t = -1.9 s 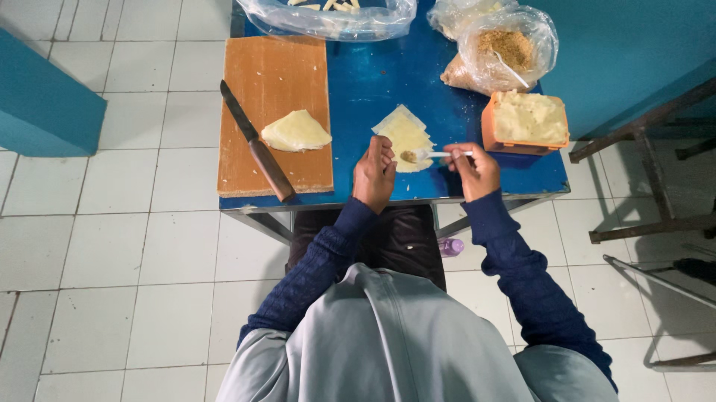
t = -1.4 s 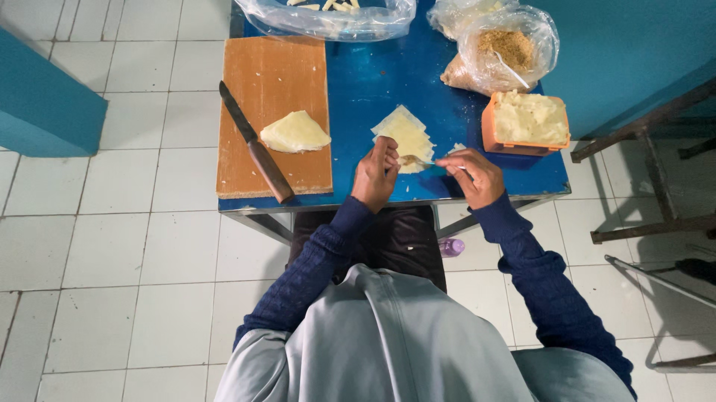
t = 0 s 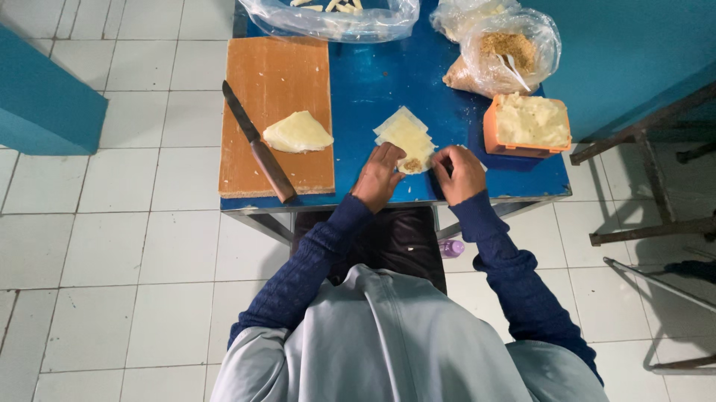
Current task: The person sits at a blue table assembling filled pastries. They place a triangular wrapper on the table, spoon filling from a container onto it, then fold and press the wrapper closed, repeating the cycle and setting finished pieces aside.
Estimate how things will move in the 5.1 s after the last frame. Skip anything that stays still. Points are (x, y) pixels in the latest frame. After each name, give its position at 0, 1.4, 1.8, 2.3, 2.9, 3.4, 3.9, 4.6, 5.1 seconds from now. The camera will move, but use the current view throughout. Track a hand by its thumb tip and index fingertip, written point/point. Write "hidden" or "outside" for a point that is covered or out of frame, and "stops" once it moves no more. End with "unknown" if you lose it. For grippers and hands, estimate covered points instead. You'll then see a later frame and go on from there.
triangular pastry wrapper: (412, 155) (412, 158) (410, 159) (411, 160) (409, 156) (410, 148) (404, 138) hidden hidden
left hand: (402, 176)/(403, 156) (405, 170)/(406, 161) (403, 150)/(402, 151) (405, 162)/(403, 156) (404, 151)/(402, 151) (404, 152)/(402, 146) (390, 172)/(396, 156) (391, 168)/(392, 154) (393, 164)/(386, 160)
right hand: (434, 163)/(441, 161) (421, 156)/(425, 155) (417, 158)/(414, 154) (414, 163)/(416, 155) (413, 158)/(416, 149) (426, 158)/(416, 143) (423, 135)/(401, 116) outside (518, 89)/(522, 74)

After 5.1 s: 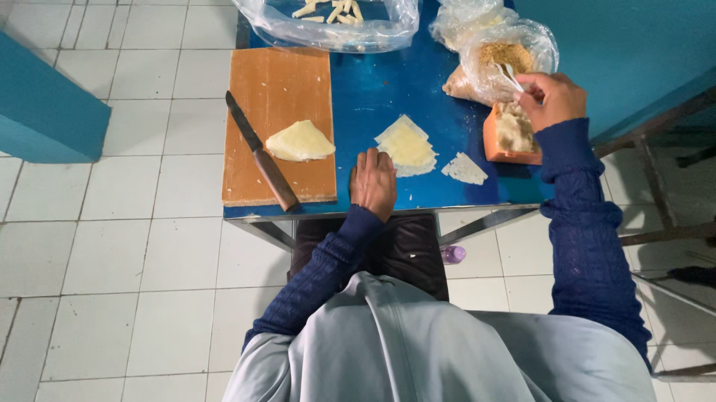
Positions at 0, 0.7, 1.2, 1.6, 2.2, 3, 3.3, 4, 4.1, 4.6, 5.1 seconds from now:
white plastic spoon: (514, 79) (529, 59) (540, 60) (549, 67) (551, 73) (561, 71) (515, 91) (436, 151) (436, 152) (468, 130) (504, 71)
left hand: (394, 171)/(387, 167) (391, 166)/(390, 159) (391, 161)/(389, 154) (391, 168)/(386, 147) (391, 163)/(385, 144) (391, 163)/(385, 143) (391, 165)/(385, 143) (397, 159)/(390, 140) (397, 162)/(392, 141) (400, 176)/(401, 147) (401, 171)/(404, 153)
right hand: (517, 97)/(521, 82) (541, 43)/(548, 46) (569, 43)/(572, 50) (572, 52)/(575, 58) (582, 57)/(583, 63) (592, 59)/(593, 64) (538, 83)/(545, 88) (448, 143)/(454, 146) (448, 148)/(453, 149) (489, 136)/(495, 134) (492, 123)/(483, 111)

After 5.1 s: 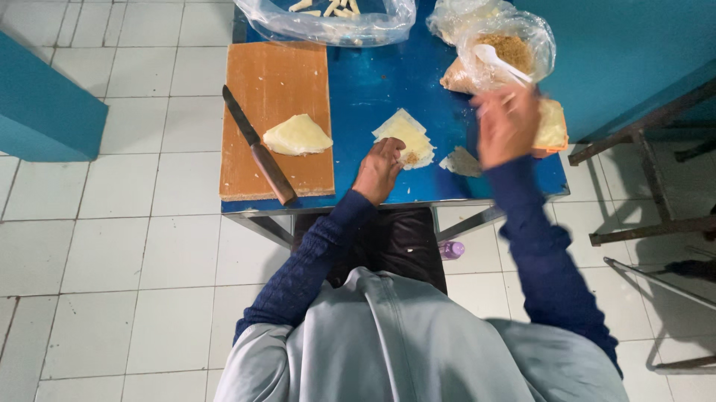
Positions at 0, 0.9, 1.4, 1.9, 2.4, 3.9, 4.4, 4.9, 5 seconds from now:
white plastic spoon: (501, 64) (501, 64) (501, 64) (501, 64) (501, 64) (501, 64) (501, 64) (500, 62) (515, 51)
triangular pastry wrapper: (412, 152) (409, 158) (410, 153) (408, 151) (407, 149) (406, 127) hidden hidden hidden
left hand: (399, 166)/(402, 148) (405, 175)/(404, 154) (406, 171)/(405, 155) (401, 148)/(400, 147) (404, 152)/(402, 149) (387, 170)/(399, 152) (392, 160)/(390, 146) (387, 148)/(383, 143) (388, 146)/(384, 143)
right hand: (490, 117)/(481, 105) (427, 160)/(422, 154) (415, 145)/(420, 144) (414, 154)/(412, 148) (411, 158)/(415, 153) (413, 128)/(407, 88) (521, 0)/(514, 4) (524, 65)/(523, 65) (542, 54)/(538, 56)

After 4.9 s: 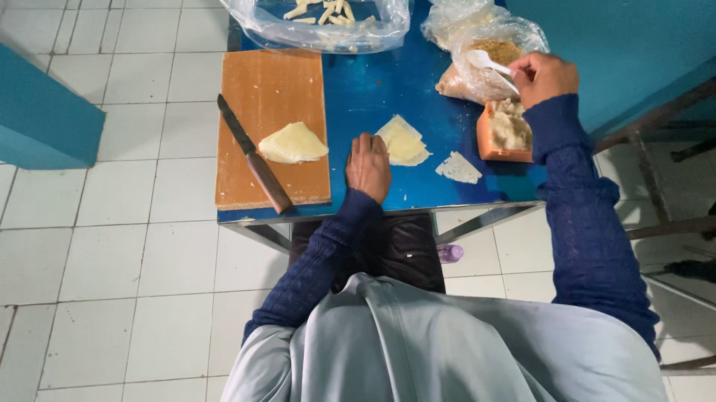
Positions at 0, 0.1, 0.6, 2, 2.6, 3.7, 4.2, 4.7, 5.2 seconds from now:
white plastic spoon: (496, 66) (510, 55) (518, 60) (430, 156) (427, 156) (521, 72) stops
left hand: (384, 153)/(380, 148) (385, 151)/(381, 148) (386, 155)/(384, 144) (388, 141)/(384, 122) (386, 141)/(382, 122) (396, 162)/(399, 136) (398, 164)/(402, 144) (402, 165)/(401, 149) (397, 142)/(399, 142)
right hand: (519, 69)/(518, 69) (537, 58)/(533, 60) (541, 57)/(536, 54) (454, 162)/(447, 156) (452, 165)/(445, 159) (433, 153)/(436, 147) (426, 150)/(422, 138) (415, 144)/(419, 140) (411, 147)/(410, 142)

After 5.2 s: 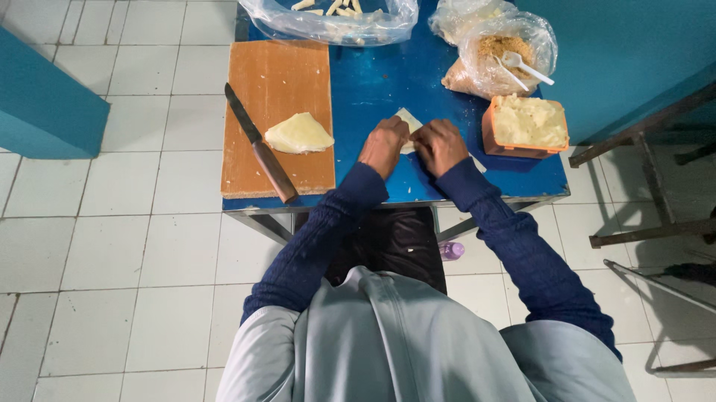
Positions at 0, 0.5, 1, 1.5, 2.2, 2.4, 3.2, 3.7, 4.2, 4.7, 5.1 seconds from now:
white plastic spoon: (526, 68) (526, 68) (526, 68) (526, 68) (527, 69) (528, 69) (518, 62) (483, 101) (424, 141) (455, 123) (510, 65)
triangular pastry wrapper: (408, 141) (408, 139) (407, 135) (403, 125) (370, 7) hidden hidden hidden hidden hidden hidden
left hand: (402, 137)/(403, 137) (402, 138)/(401, 138) (401, 140)/(399, 137) (390, 144)/(385, 130) (389, 145)/(390, 137) (390, 141)/(392, 133) (391, 145)/(388, 131) (390, 139)/(386, 124) (395, 136)/(391, 120) (398, 155)/(396, 129) (395, 149)/(397, 133)
right hand: (415, 142)/(415, 138) (411, 143)/(415, 137) (415, 140)/(413, 135) (414, 120)/(399, 99) outside (544, 60)/(541, 57) (530, 58)/(528, 55) (503, 109)/(497, 102) (445, 146)/(442, 143) (480, 133)/(478, 130) (513, 81)/(512, 77)

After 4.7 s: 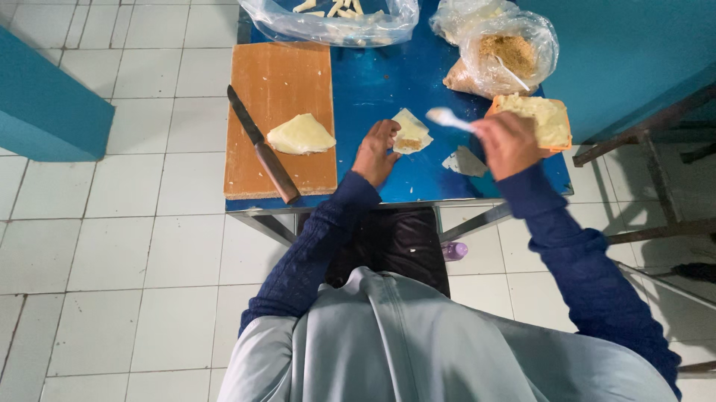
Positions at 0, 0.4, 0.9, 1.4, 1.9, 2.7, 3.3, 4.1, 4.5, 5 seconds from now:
white plastic spoon: (456, 123) (512, 65) (517, 69) (517, 69) (517, 69) (517, 69) (517, 69) (517, 69) (514, 67) (512, 66)
triangular pastry wrapper: (409, 133) (409, 133) (411, 132) (408, 134) (406, 131) (404, 131) (404, 130) (402, 114) hidden hidden
triangular pastry wrapper: hidden hidden hidden hidden hidden hidden hidden (407, 130) (407, 130) (414, 145)
left hand: (400, 156)/(398, 129) (397, 149)/(399, 133) (399, 147)/(402, 135) (394, 144)/(401, 136) (398, 138)/(401, 136) (397, 135)/(398, 134) (384, 128)/(391, 123) (391, 133)/(382, 121) (387, 118)/(386, 118) (399, 132)/(394, 122)
right hand: (483, 132)/(480, 130) (515, 80)/(514, 76) (433, 135)/(437, 131) (425, 149)/(421, 131) (412, 131)/(416, 126) (406, 140)/(408, 133) (413, 134)/(403, 127) (399, 113)/(386, 75) unknown

